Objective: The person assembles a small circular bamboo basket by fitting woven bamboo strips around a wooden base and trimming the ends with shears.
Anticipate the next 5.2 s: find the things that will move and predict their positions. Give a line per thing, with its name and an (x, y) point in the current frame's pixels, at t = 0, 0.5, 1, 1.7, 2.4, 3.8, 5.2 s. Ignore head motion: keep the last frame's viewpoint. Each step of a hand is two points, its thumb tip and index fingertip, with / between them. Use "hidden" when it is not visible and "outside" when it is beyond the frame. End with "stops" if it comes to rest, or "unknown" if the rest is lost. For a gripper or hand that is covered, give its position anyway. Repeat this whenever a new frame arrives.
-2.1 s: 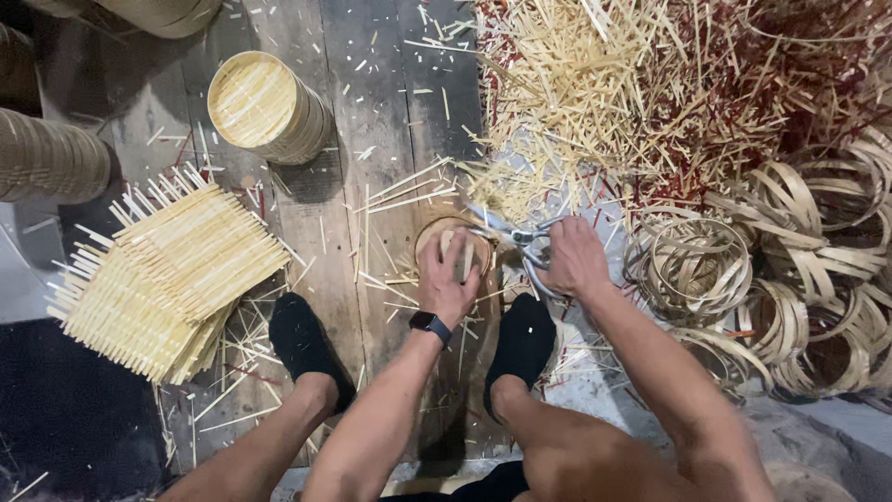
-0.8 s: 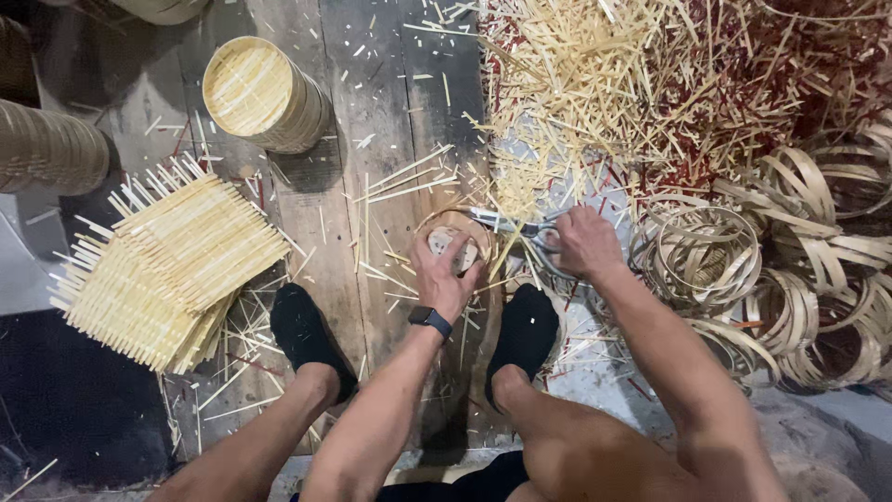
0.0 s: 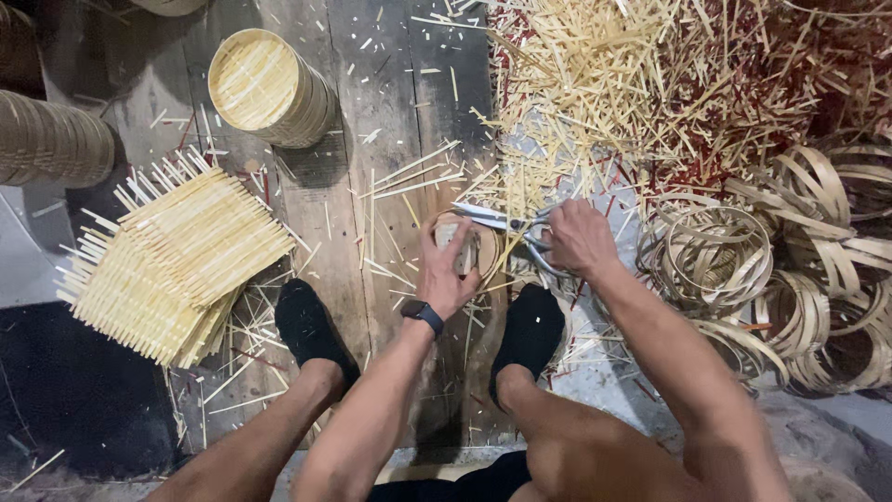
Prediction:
metal shears: (519, 224) (522, 224) (590, 193) stops
round wooden mold with block handle: (463, 247) (464, 248) (467, 250) (474, 254) (472, 259) (480, 278) (515, 276)
small round bamboo basket: (482, 251) (483, 259) (482, 263) (482, 273) (473, 284) (473, 258) (436, 208)
left hand: (472, 271)/(460, 217) (463, 271)/(457, 219) (443, 213)/(441, 218) (459, 216)/(454, 211) (441, 259)/(436, 258) (462, 247)/(464, 236) (425, 248)/(442, 230)
right hand: (544, 237)/(560, 222) (545, 239)/(564, 224) (538, 227)/(552, 215) (499, 231)/(504, 228) (508, 266)/(510, 269) (457, 310)/(493, 248) (535, 282)/(528, 261)

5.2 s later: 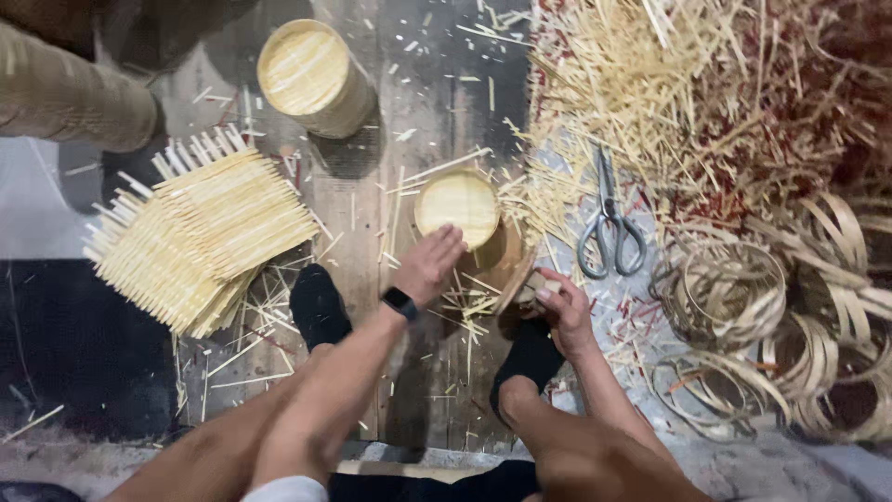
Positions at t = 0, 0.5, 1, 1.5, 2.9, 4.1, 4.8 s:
round wooden mold with block handle: (527, 286) (526, 293) (522, 290) (493, 277) (475, 264) stops
small round bamboo basket: (457, 211) (299, 54) (304, 55) (300, 58) (314, 64) (316, 67) (318, 59)
left hand: (442, 248)/(461, 232) (321, 108)/(329, 89) (328, 111)/(335, 97) (336, 119)/(332, 89) (290, 90)/(294, 91) (284, 85)/(290, 88) (304, 172)/(282, 136)
right hand: (545, 294)/(539, 274) (545, 297)/(536, 278) (541, 290)/(532, 273) (517, 274)/(503, 259) (358, 54)/(366, 51) (362, 62)/(367, 51) (441, 112)/(451, 107)

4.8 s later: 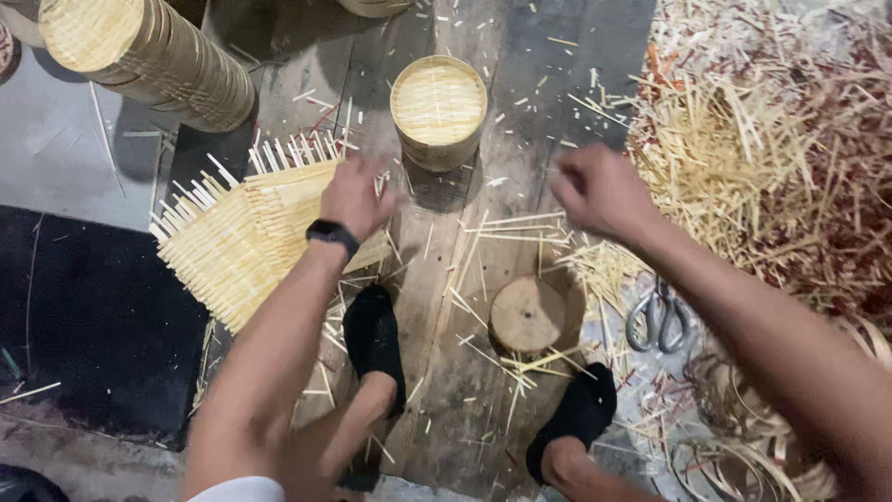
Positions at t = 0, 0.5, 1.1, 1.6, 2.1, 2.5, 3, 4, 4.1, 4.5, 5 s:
woven bamboo mat: (295, 212) (333, 230) (534, 315) (520, 309) (559, 336) stops
thin bamboo ring: hidden (792, 396) (792, 396) (792, 396) (807, 392) (733, 377) (704, 483) (601, 370) (600, 365) (595, 326) (575, 318)
left hand: (388, 201)/(373, 162) (384, 254)/(380, 253) (506, 333)/(491, 309) (477, 301)/(463, 288) (487, 282)/(462, 261) (678, 312)/(681, 303) (649, 317)/(651, 370) (564, 292)/(565, 310) (565, 286)/(555, 307) (539, 259)/(554, 282) (527, 258)/(530, 278)
right hand: (562, 186)/(566, 182) (649, 400)/(644, 388) (563, 322)/(567, 322) (568, 322)/(574, 315) (755, 388)/(774, 390) (789, 404)/(770, 395) (690, 403)/(701, 385) (669, 317)/(636, 337) (656, 313)/(640, 350) (672, 310)/(638, 332) (640, 317)/(613, 327)

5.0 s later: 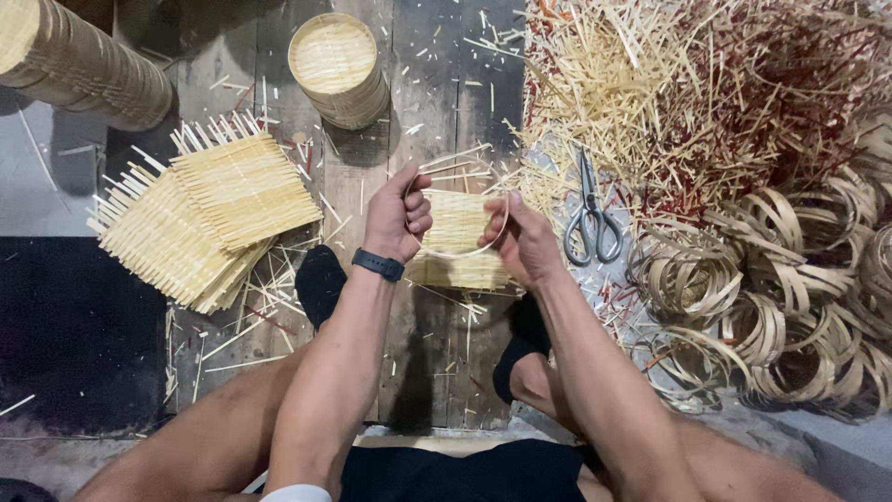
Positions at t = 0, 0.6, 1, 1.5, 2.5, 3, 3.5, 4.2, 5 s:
metal shears: (591, 209) (591, 209) (591, 209) (591, 209) (591, 209) (591, 209) (591, 209) (591, 209) (572, 223)
round wooden mold with block handle: hidden hidden hidden hidden hidden hidden hidden (468, 217) (443, 220)
woven bamboo mat: (459, 240) (459, 240) (459, 240) (459, 240) (458, 232) (460, 232) (460, 232) (474, 201) (473, 207)
thin bamboo ring: (457, 208) (461, 240) (457, 233) (460, 239) (457, 237) (457, 237) (457, 234) (468, 203) (464, 214)
left hand: (409, 165)/(417, 185) (426, 234)/(420, 223) (424, 226)/(414, 221) (426, 233)/(416, 228) (455, 202)/(456, 192) (452, 197)/(452, 194) (453, 196)/(448, 197) (458, 213)/(461, 188) (456, 248)/(437, 202)
right hand: (515, 197)/(496, 213) (497, 233)/(502, 226) (492, 227)/(498, 223) (493, 233)/(499, 228) (442, 268)/(441, 281) (441, 267)/(441, 270) (483, 213)/(484, 222) (630, 174)/(649, 175) (565, 260)/(578, 247)

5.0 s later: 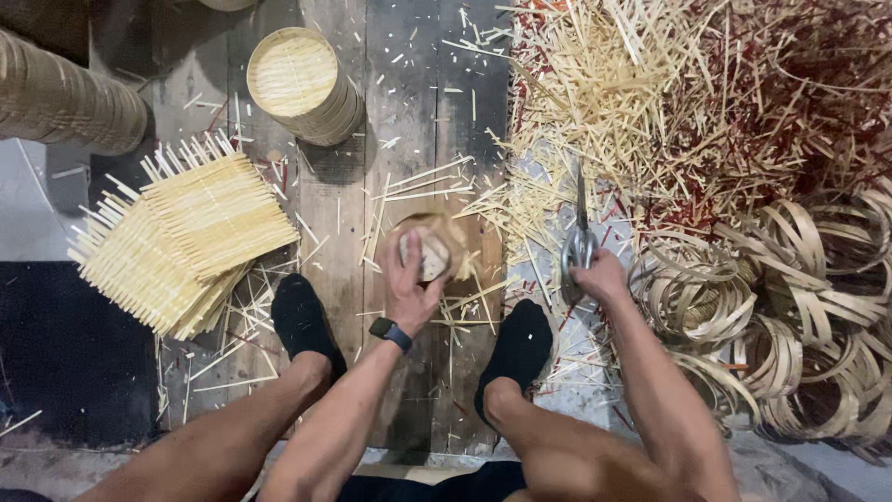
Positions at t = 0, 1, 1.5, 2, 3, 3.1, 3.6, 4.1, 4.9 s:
metal shears: (581, 234) (523, 257) (516, 253) (511, 254) (513, 249) stops
round wooden mold with block handle: (426, 251) (452, 254) (457, 260) stops
woven bamboo mat: (449, 245) (472, 261) (478, 269) (474, 280) (474, 269) (473, 263) (469, 265) (473, 272) (472, 272)
left hand: (445, 276)/(415, 236) (471, 268)/(429, 229) (467, 271)/(444, 232) (459, 279)/(461, 238) (469, 278)/(450, 234) (469, 278)/(449, 234) (459, 276)/(439, 235) (452, 285)/(461, 241) (451, 290)/(466, 260)
right hand: (572, 276)/(588, 260) (532, 280)/(555, 265) (534, 276)/(555, 258) (534, 273)/(551, 258) (538, 262)/(553, 254) stops

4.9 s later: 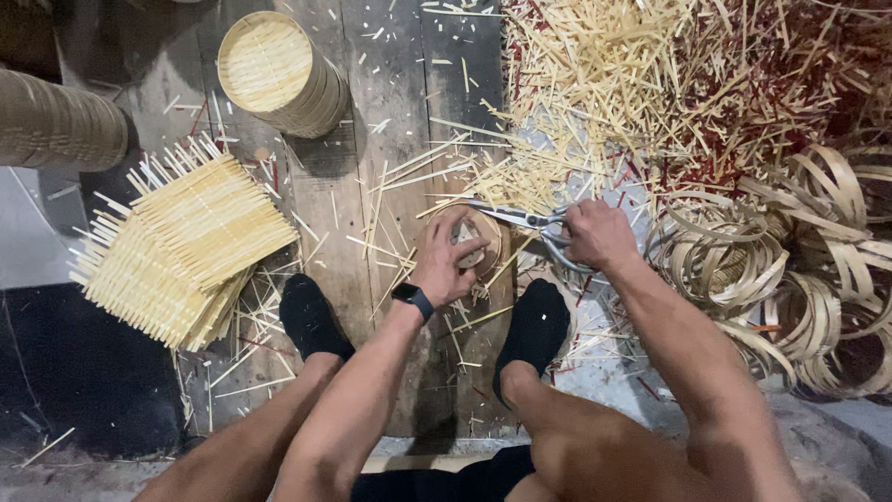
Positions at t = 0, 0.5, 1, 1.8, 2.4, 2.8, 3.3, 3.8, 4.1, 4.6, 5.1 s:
metal shears: (534, 222) (585, 185) (594, 196) stops
round wooden mold with block handle: (467, 244) (471, 246) (482, 249) (475, 238) (497, 251) (498, 254) (536, 269) (530, 272) (533, 275) (536, 273) (505, 256)
woven bamboo mat: (489, 251) (486, 262) (489, 271) (476, 265) (478, 236) (479, 234) (438, 230) (453, 207) (265, 52) (268, 55) (275, 53)
thin bamboo ring: hidden hidden hidden (476, 265) (480, 233) (485, 222) (438, 230) (453, 207) (265, 52) (268, 55) (275, 53)
left hand: (468, 271)/(482, 239) (459, 208)/(454, 207) (475, 203)/(471, 200) (450, 248)/(455, 247) (463, 256)/(456, 235) (469, 225)/(474, 223) (418, 206)/(407, 197) (431, 242)/(447, 222) (291, 115)/(300, 97) (296, 114)/(298, 96) (428, 205)/(414, 184)
right hand: (565, 232)/(575, 220) (551, 233)/(576, 212) (512, 232)/(517, 235) (510, 249)/(511, 256) (502, 253)/(517, 244) (491, 260)/(500, 251) (551, 269)/(530, 270) (542, 276)/(529, 273) (548, 277)/(533, 270) (554, 275)/(537, 270) (538, 259)/(515, 245)

